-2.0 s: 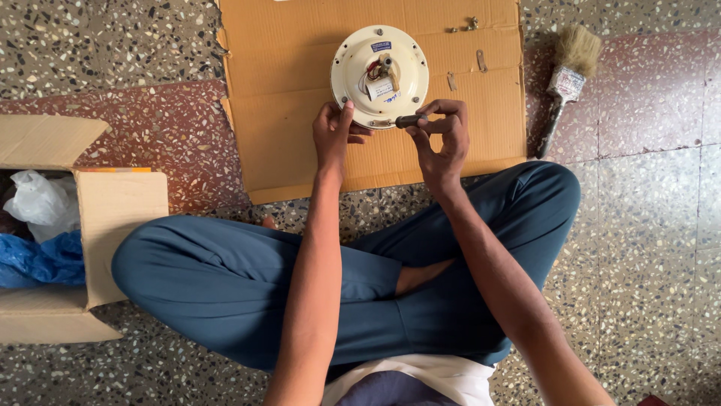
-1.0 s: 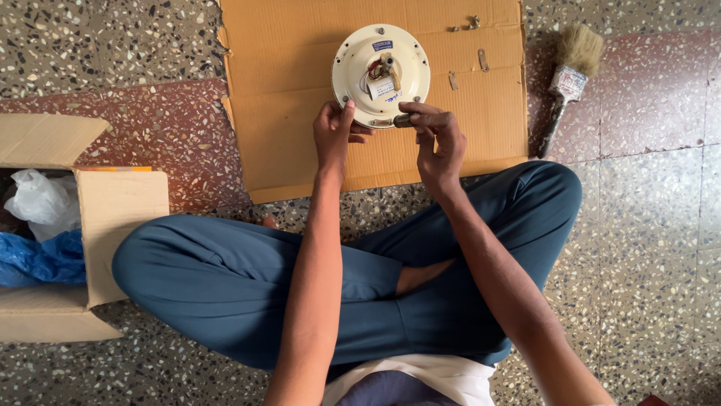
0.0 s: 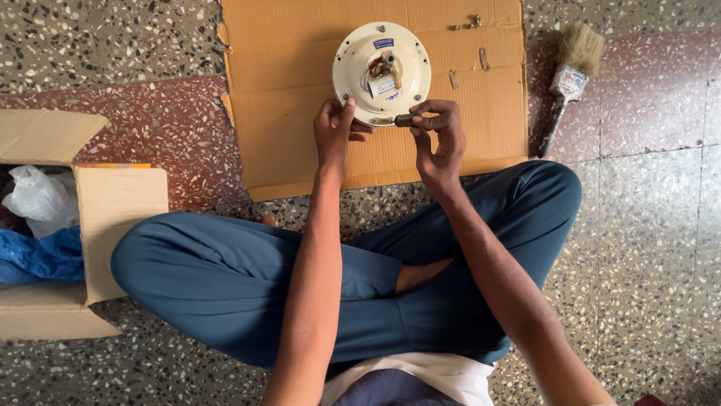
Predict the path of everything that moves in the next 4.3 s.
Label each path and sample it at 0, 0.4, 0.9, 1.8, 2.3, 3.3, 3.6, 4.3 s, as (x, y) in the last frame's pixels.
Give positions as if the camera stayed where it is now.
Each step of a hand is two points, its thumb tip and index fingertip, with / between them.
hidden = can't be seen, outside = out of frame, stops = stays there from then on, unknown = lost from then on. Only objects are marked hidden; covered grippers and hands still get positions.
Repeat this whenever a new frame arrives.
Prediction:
right hand: (414, 125)/(421, 127) (402, 130)/(419, 128) (413, 121)/(419, 126) (403, 131)/(420, 125) (414, 124)/(419, 119) (406, 127)/(423, 120) (405, 129)/(421, 123) (400, 135)/(418, 129)

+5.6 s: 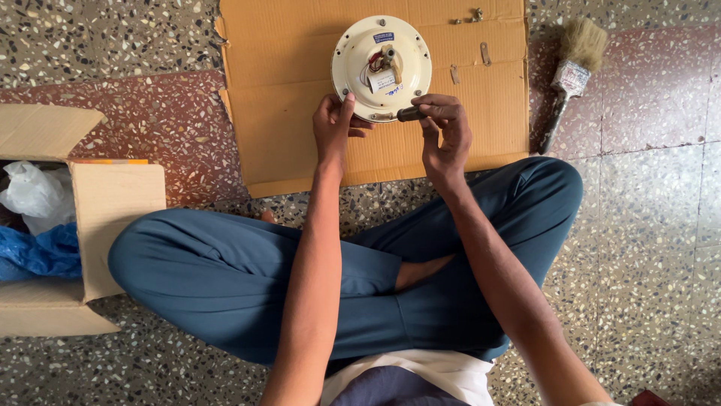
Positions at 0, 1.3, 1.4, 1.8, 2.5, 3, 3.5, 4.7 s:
black-handled screwdriver: (408, 114) (408, 112) (409, 113) (408, 113) (413, 107) (408, 135) (390, 137) (540, 57)
small metal screw: (390, 115) (389, 116) (389, 115) (389, 115) (377, 132) (369, 143) stops
right hand: (423, 116)/(425, 111) (420, 120)/(424, 112) (417, 119)/(425, 111) (423, 118)/(426, 117) (432, 111)/(429, 108) (395, 150)/(397, 135) (378, 146)/(385, 134) (527, 57)/(534, 49)

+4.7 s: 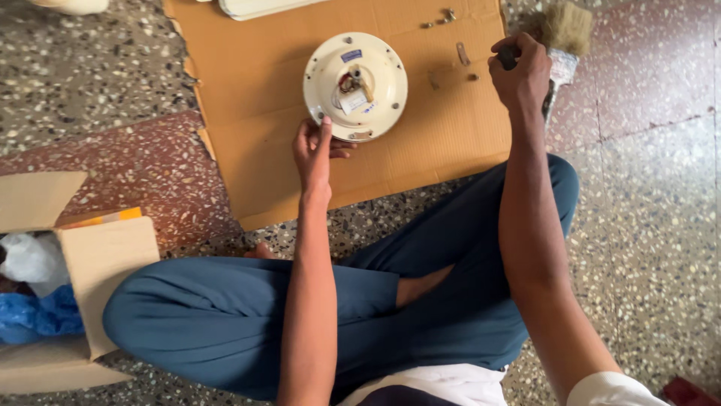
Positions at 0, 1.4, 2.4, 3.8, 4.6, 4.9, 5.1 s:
black-handled screwdriver: (507, 56) (490, 44) (442, 121) (411, 118) stops
left hand: (326, 119)/(329, 125) (324, 118)/(327, 128) (353, 131)/(353, 134) (338, 122)/(345, 129) stops
right hand: (495, 58)/(500, 49) (476, 44)/(479, 31) (453, 105)/(462, 96) (389, 119)/(419, 115) (391, 120)/(417, 110) stops

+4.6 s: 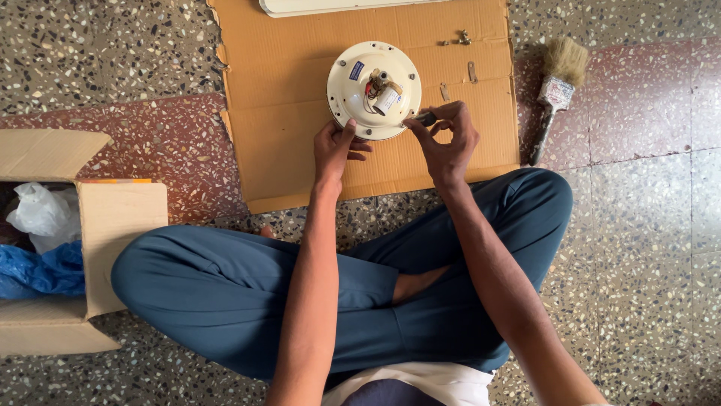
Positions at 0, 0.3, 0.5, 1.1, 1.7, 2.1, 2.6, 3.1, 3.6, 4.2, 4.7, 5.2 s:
black-handled screwdriver: (425, 118) (424, 119) (424, 119) (422, 119) (423, 119) (410, 125) (425, 119) (423, 119) (420, 119) (415, 120) stops
left hand: (353, 120)/(356, 128) (354, 120)/(357, 129) (354, 120)/(358, 128) (351, 120)/(357, 128) (351, 120)/(355, 130) (350, 120)/(355, 130) (345, 117)/(350, 131) (351, 118)/(357, 121) (375, 128)/(391, 128) (365, 123)/(394, 127) (340, 123)/(394, 125) (340, 122)/(394, 125)
right hand: (406, 120)/(431, 113) (407, 120)/(428, 110) (407, 120)/(429, 112) (404, 120)/(426, 113) (406, 120)/(429, 114) (399, 132)/(409, 116) (418, 118)/(436, 108) (417, 121)/(431, 107) (413, 123)/(425, 106) (417, 123)/(432, 115) (422, 122)/(431, 117) (426, 120)/(428, 115)

